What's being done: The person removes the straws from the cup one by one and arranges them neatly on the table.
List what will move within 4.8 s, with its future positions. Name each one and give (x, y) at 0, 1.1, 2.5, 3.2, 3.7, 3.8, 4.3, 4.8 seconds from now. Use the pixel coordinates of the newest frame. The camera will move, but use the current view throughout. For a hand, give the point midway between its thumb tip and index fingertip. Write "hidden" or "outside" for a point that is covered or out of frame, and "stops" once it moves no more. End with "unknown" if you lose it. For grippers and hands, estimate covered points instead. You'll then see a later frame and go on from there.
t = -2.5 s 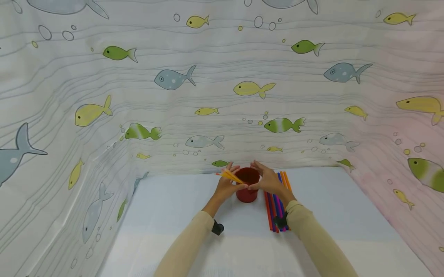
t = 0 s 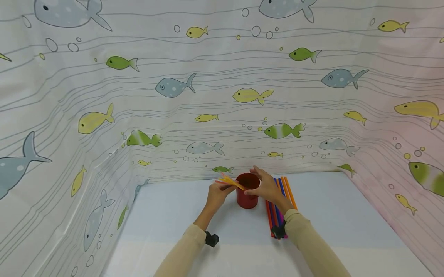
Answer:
red-pink plastic straw: (228, 185) (213, 163) (210, 195) (214, 211) (213, 213) stops
left hand: (232, 185) (211, 161) (205, 187) (210, 202) (210, 204) stops

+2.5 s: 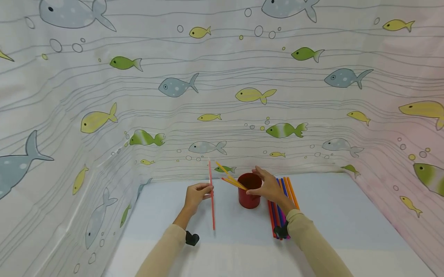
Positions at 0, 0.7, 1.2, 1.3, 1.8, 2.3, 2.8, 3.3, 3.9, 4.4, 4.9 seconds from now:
red-pink plastic straw: (212, 195) (216, 211) (215, 213) (215, 213) (214, 214) (214, 215) (217, 217) stops
left hand: (208, 187) (212, 202) (212, 204) (212, 204) (212, 205) (210, 206) (209, 208) (214, 191) (222, 179) (225, 177) (226, 178)

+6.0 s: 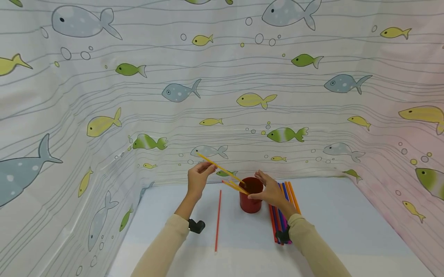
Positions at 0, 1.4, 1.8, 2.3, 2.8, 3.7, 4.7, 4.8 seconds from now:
yellow plastic straw: (221, 168) (200, 181) (204, 195) (209, 208) (212, 218) (214, 222) stops
left hand: (210, 165) (193, 169) (199, 180) (206, 196) (209, 204) (209, 208) (212, 208) (213, 204)

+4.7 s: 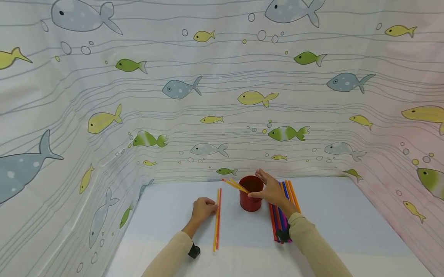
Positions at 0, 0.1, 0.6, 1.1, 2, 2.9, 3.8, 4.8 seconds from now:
red-pink plastic straw: (232, 185) (232, 185) (232, 185) (232, 185) (232, 185) (221, 164) (203, 183) (207, 219)
left hand: (212, 206) (213, 203) (220, 185) (226, 186) (228, 187) (208, 162) (194, 165) (206, 197)

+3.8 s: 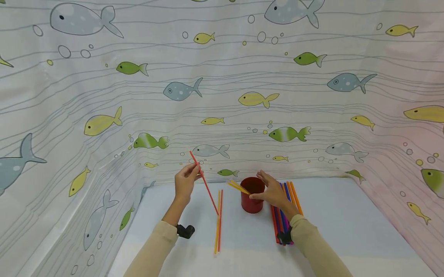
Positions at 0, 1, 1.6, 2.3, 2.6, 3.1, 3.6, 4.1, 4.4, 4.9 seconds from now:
red-pink plastic straw: (205, 184) (209, 219) (213, 222) stops
left hand: (195, 166) (207, 198) (212, 201) (213, 201) (212, 202) (212, 205) (213, 199) (224, 188) (229, 189) (233, 189)

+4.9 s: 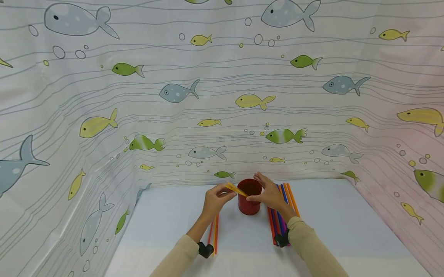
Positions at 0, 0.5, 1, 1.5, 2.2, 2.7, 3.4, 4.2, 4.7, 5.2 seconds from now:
yellow plastic straw: (234, 190) (235, 190) (234, 190) (229, 185) (202, 169) (198, 183) (200, 206) (206, 219) (208, 223) (208, 224)
left hand: (230, 192) (231, 192) (229, 191) (220, 183) (188, 166) (184, 172) (194, 185) (204, 200) (206, 204) (208, 205)

